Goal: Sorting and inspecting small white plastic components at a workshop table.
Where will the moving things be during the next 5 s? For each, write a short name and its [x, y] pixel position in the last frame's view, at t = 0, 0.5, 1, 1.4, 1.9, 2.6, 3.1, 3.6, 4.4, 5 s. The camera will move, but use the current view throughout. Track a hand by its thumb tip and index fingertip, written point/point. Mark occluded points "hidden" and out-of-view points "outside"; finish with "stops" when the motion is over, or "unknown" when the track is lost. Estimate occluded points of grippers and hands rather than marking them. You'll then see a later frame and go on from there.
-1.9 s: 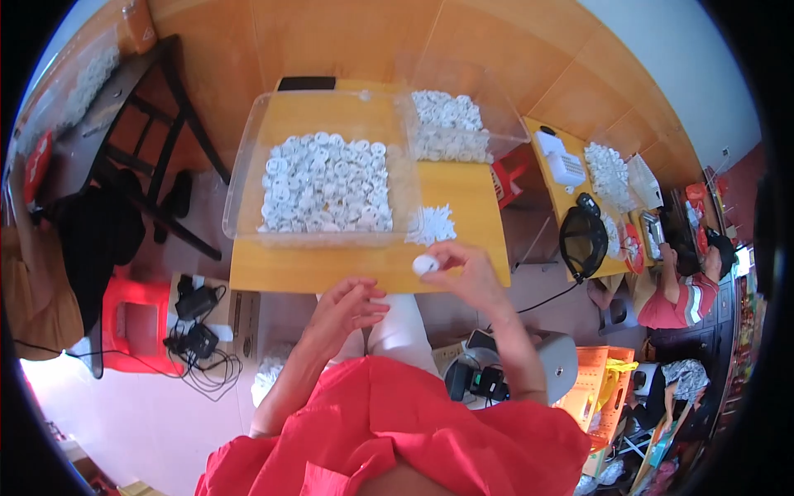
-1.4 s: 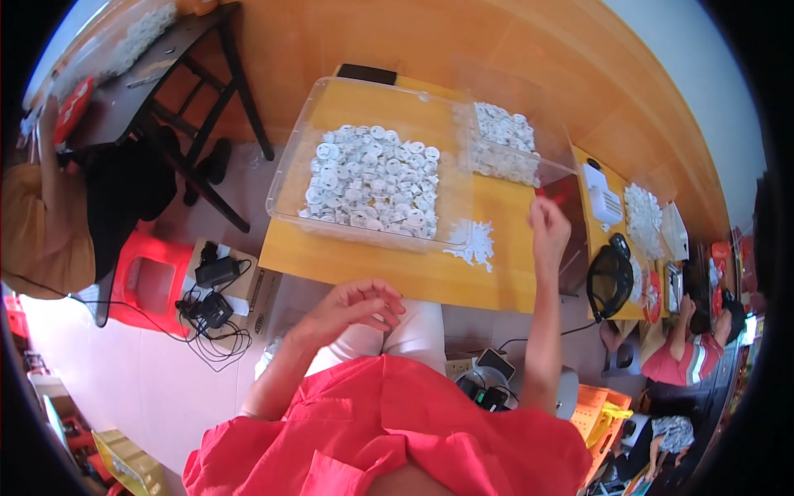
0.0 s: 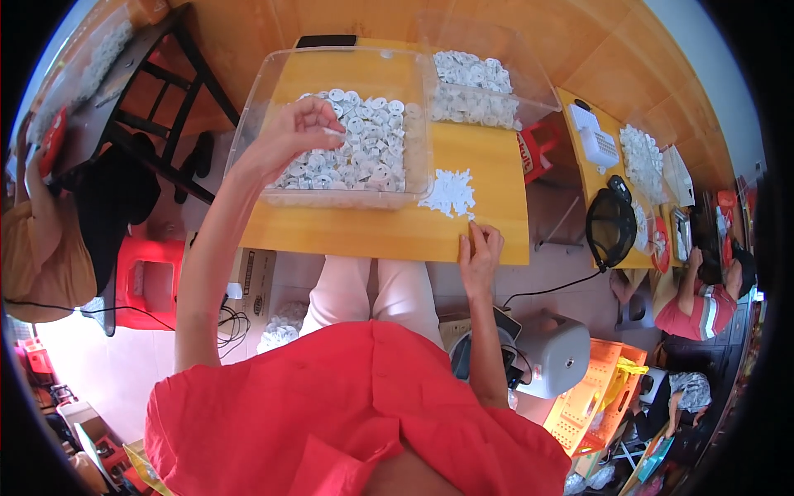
white round plastic disc: [334, 136] [340, 242] [356, 261] [357, 267] [357, 274] [359, 273] [358, 275] [363, 276] [372, 274] [378, 273]
small white plastic pin: [471, 217] [450, 225] [451, 240] hidden hidden hidden hidden hidden hidden hidden
small white plastic pin: hidden hidden hidden hidden hidden [462, 199] [462, 216] [462, 234] [434, 250] [399, 269]
left hand: [337, 146]/[334, 125] [330, 242]/[338, 226] [344, 256]/[354, 247] [346, 263]/[356, 254] [347, 270]/[357, 262] [348, 269]/[358, 261] [349, 270]/[360, 263] [352, 270]/[363, 264] [358, 268]/[373, 259] [365, 266]/[379, 258]
right hand: [467, 239]/[473, 225] [453, 247]/[462, 229] [445, 266]/[452, 245] [454, 261]/[454, 258] [466, 207]/[469, 202] [463, 203]/[463, 195] [475, 204]/[476, 198] [458, 251]/[464, 235] [445, 266]/[447, 261] [411, 266]/[411, 262]

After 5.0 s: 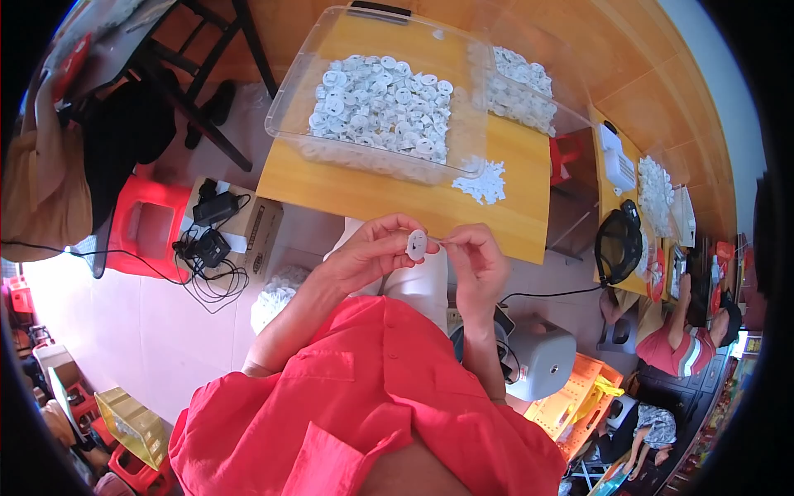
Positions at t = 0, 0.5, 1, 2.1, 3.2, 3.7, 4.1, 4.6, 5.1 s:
left hand: [405, 235]/[419, 229] [406, 233]/[421, 227] [411, 237]/[423, 227] [414, 241]/[427, 234] [418, 238]/[432, 236] [405, 245]/[419, 245] [385, 190]/[405, 188] [421, 87]/[422, 78] [411, 85]/[412, 71]
right hand: [452, 242]/[453, 239] [436, 248]/[441, 244] [437, 249]/[441, 245] [440, 253]/[445, 249] [434, 257]/[445, 232] [538, 98]/[550, 80] [517, 197]/[519, 191] [509, 220]/[509, 214] [502, 214]/[506, 203]

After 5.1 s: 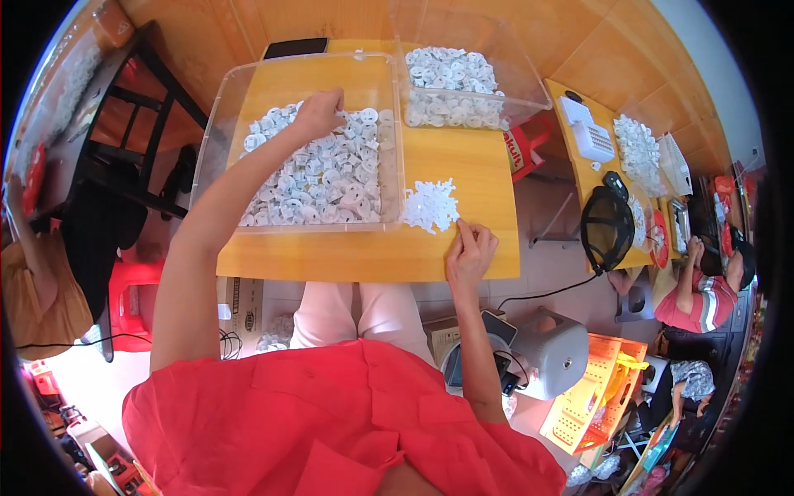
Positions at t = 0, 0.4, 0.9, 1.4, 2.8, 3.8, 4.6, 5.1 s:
white round plastic disc: hidden [301, 167] [290, 295] [306, 299] [355, 298] [364, 295] stops
small white plastic pin: hidden hidden [460, 237] [459, 249] [435, 265] [374, 300] hidden hidden
left hand: [340, 122]/[337, 107] [308, 176]/[307, 160] [294, 295]/[293, 285] [309, 299]/[309, 290] [348, 301]/[356, 283] [352, 303]/[361, 278] [357, 305]/[363, 284] unknown
right hand: [464, 235]/[466, 223] [464, 237]/[463, 227] [459, 257]/[463, 242] [445, 276]/[461, 256] [441, 266]/[441, 260] [380, 303]/[384, 297] [376, 306]/[378, 304] [380, 307]/[384, 306]

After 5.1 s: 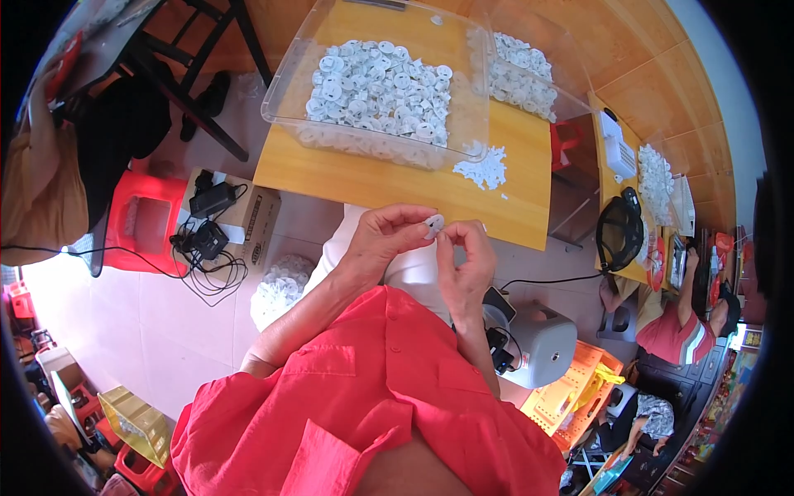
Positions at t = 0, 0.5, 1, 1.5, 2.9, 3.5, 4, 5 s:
right hand: [443, 235]/[449, 234] [442, 235]/[447, 233] [444, 236]/[450, 236] [437, 237]/[454, 220] [479, 240]/[486, 226] [487, 236]/[487, 235] [475, 220]/[475, 217] [472, 219]/[473, 218]

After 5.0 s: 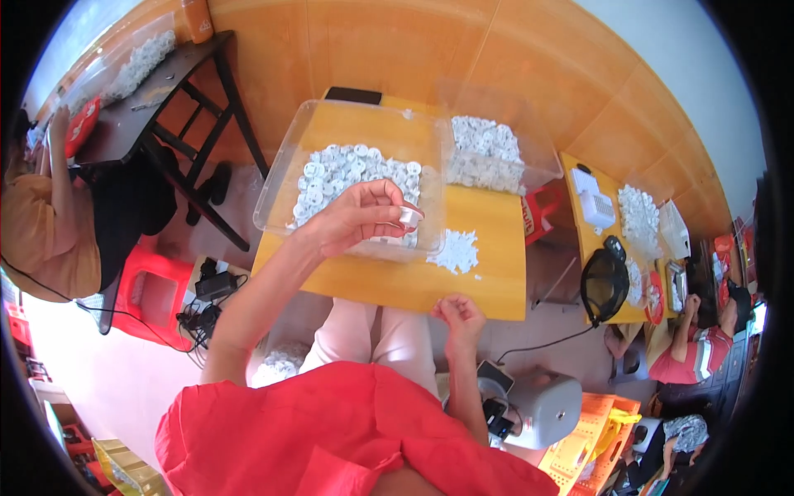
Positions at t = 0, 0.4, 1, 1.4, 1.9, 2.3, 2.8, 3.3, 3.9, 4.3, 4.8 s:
white round plastic disc: [411, 217] [392, 290] [403, 305] [402, 305] [405, 307] [409, 307] [413, 309] [412, 308] [414, 303] [419, 275] [475, 114]
small white plastic pin: hidden [437, 300] [406, 314] [409, 317] hidden hidden hidden hidden hidden hidden hidden
left hand: [400, 210]/[397, 206] [379, 279]/[385, 274] [392, 305]/[403, 291] [390, 305]/[401, 290] [392, 310]/[400, 293] [397, 312]/[404, 294] [400, 313]/[407, 297] unknown
right hand: [444, 301]/[445, 299] [444, 299]/[444, 295] [412, 321]/[414, 317] [413, 319]/[417, 314] [415, 317]/[417, 314] [416, 315]/[421, 309] [422, 319]/[428, 318] [422, 318]/[427, 317] [424, 313]/[428, 307] [477, 294]/[477, 292] [480, 290]/[480, 287]

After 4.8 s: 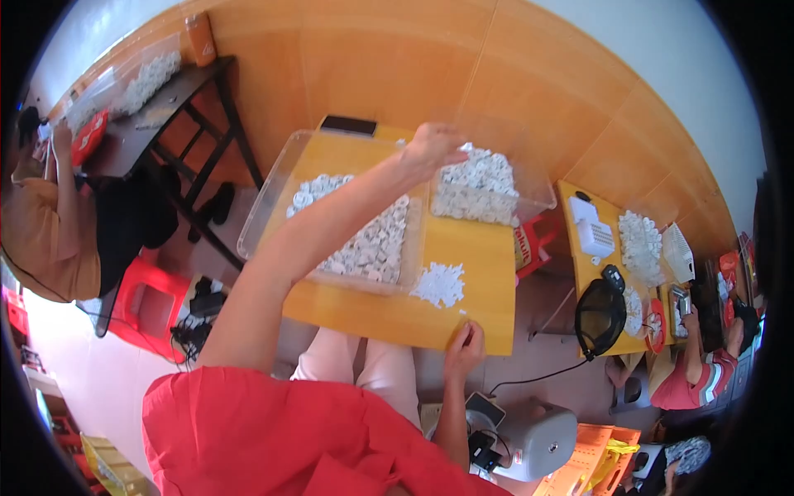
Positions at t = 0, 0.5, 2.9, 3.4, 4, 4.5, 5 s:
left hand: [464, 141]/[465, 139] [360, 203]/[364, 201] [362, 340]/[371, 335] [366, 344]/[375, 339] [359, 349]/[374, 332] [357, 340]/[371, 321] [361, 347]/[374, 328]
right hand: [468, 327]/[469, 324] [469, 329]/[472, 325] [398, 342]/[400, 338] [382, 342]/[386, 338] [399, 346]/[402, 343] [400, 342]/[404, 338] [384, 349]/[388, 345]

